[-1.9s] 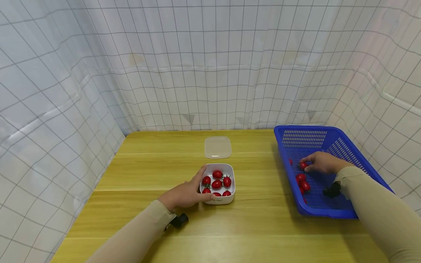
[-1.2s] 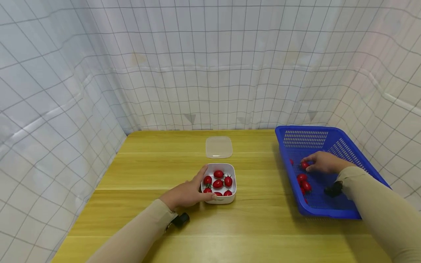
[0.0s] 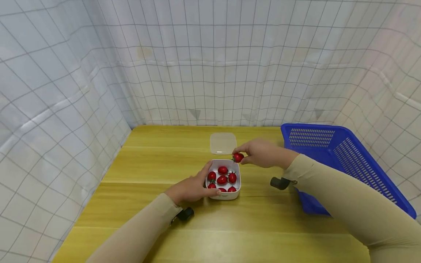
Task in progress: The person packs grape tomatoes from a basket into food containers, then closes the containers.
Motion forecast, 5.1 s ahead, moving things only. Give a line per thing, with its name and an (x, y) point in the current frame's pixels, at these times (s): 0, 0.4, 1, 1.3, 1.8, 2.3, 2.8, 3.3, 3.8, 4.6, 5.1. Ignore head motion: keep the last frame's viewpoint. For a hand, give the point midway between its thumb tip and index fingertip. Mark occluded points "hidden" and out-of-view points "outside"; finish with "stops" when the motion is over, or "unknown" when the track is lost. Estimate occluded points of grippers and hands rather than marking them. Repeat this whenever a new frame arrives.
red grape tomato: (238, 157) (227, 168) (225, 185) stops
red grape tomato: (307, 177) (307, 177) (307, 177) (307, 177) (307, 177) (307, 175) (313, 164) (311, 166) stops
right hand: (230, 160) (219, 169) (251, 150) (291, 157) (301, 174) (300, 175) (306, 166) stops

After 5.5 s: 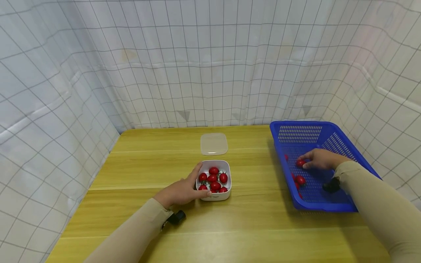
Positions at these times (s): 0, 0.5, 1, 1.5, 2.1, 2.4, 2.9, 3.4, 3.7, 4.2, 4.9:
red grape tomato: (301, 163) (301, 162) (293, 136) (245, 151) (224, 167) (222, 170) (224, 174) stops
red grape tomato: (300, 180) (300, 180) (300, 180) (300, 180) (300, 180) (300, 180) (300, 180) (300, 180) (300, 180) (303, 180) (308, 172)
right hand: (294, 164) (294, 163) (282, 139) (236, 153) (216, 169) (213, 172) (240, 152) (292, 171) (293, 180) (294, 182) (300, 175)

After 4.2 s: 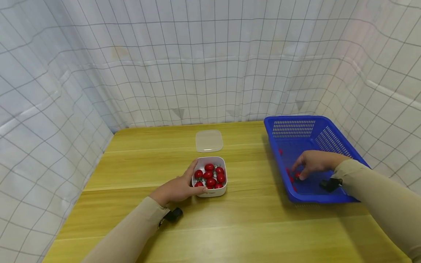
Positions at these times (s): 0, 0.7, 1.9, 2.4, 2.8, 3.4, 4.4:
red grape tomato: (297, 175) (302, 167) (302, 166) (302, 166) (302, 166) (298, 148) (221, 160)
right hand: (289, 177) (294, 170) (294, 170) (294, 170) (294, 170) (287, 151) (211, 165)

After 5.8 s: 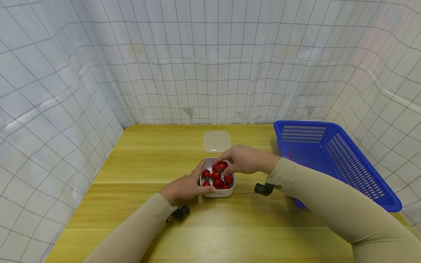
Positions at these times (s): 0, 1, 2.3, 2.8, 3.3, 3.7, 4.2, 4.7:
red grape tomato: (222, 166) (218, 170) (213, 181) stops
right hand: (213, 170) (211, 171) (281, 146) (281, 157) stops

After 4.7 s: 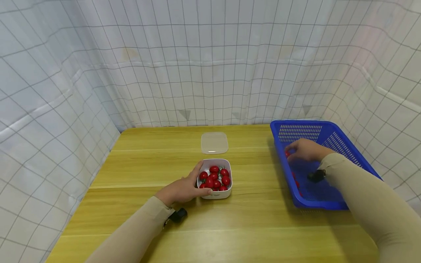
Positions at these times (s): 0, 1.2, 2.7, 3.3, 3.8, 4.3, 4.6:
red grape tomato: (287, 154) (265, 141) (228, 161) (223, 163) stops
right hand: (278, 157) (256, 143) (220, 165) (216, 167) stops

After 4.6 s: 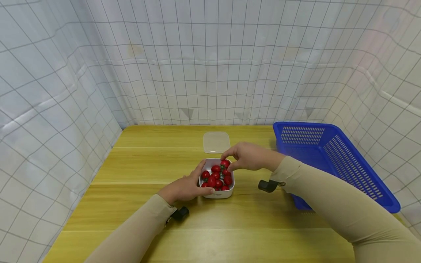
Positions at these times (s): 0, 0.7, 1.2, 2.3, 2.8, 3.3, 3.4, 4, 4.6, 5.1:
red grape tomato: (225, 164) (210, 175) stops
red grape tomato: hidden hidden hidden (294, 172) (294, 170) (293, 165) (293, 165) (294, 160) (299, 147) (289, 142)
right hand: (218, 167) (229, 156) (282, 154) (284, 168) (284, 169) (285, 169) (285, 169) (287, 164) (289, 150) (280, 145)

